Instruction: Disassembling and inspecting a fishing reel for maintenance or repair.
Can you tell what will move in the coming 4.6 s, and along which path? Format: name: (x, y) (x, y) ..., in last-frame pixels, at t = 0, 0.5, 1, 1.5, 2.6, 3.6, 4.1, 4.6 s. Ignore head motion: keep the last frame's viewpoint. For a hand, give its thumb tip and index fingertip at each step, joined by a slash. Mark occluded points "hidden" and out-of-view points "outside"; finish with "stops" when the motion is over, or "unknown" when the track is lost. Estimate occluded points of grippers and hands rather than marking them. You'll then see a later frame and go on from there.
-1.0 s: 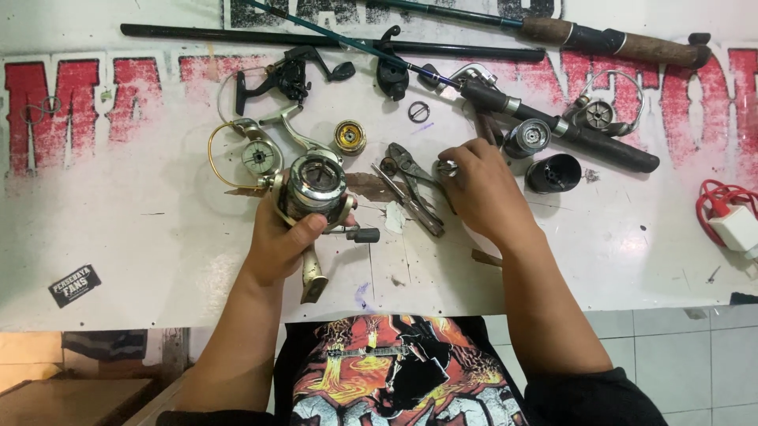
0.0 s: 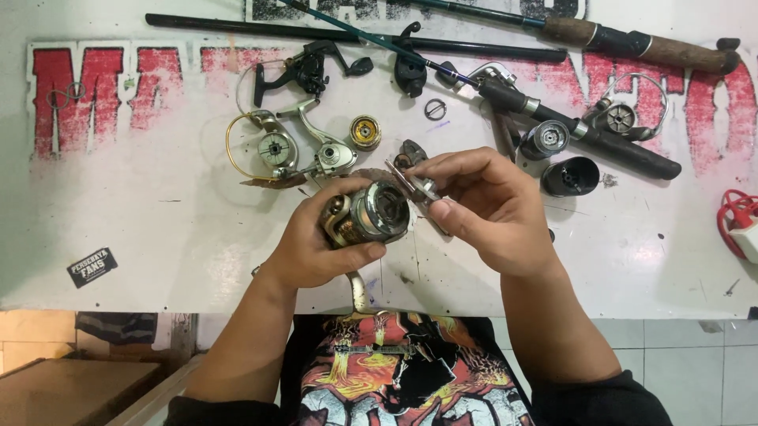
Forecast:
silver and dark grey reel spool: (381, 209) (386, 207) (386, 201) (389, 198) (389, 207) (381, 230) (402, 228) (421, 206)
silver drag knob cap: (426, 188) (419, 184) (419, 181) (419, 187) (421, 199) (462, 162) stops
left hand: (382, 257)/(374, 190) (387, 250)/(376, 189) (387, 246)/(375, 182) (390, 235)/(372, 174) (394, 242)/(381, 180) (378, 271)/(372, 195) (380, 276)/(378, 190) (369, 254)/(361, 187)
right hand: (434, 211)/(433, 175) (433, 200)/(435, 172) (421, 201)/(432, 170) (409, 209)/(419, 172) (410, 216)/(419, 184) (380, 278)/(380, 199) (401, 268)/(412, 194) (415, 249)/(438, 172)

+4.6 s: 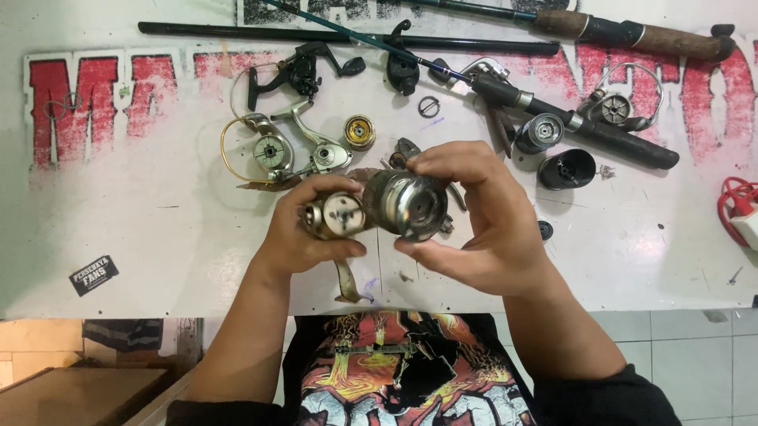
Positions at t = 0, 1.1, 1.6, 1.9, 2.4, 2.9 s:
metallic spinning reel body with crank handle: (332, 217) (363, 173) (357, 194) stops
silver and dark grey reel spool: (409, 205) (464, 150) (420, 165) (360, 168) (339, 169) (307, 178)
slim dark hand tool: (496, 130) (496, 130) (496, 130) (496, 130) (493, 116) (439, 155)
left hand: (363, 254)/(353, 188) (373, 169)/(356, 141) (345, 161)/(343, 139) (360, 200)/(352, 140) (321, 181)/(339, 136) (298, 189)/(301, 140)
right hand: (405, 247)/(423, 170) (474, 162)/(483, 113) (414, 185)/(430, 125) (378, 204)/(392, 146) (496, 150)/(488, 136) (447, 176)/(448, 155)

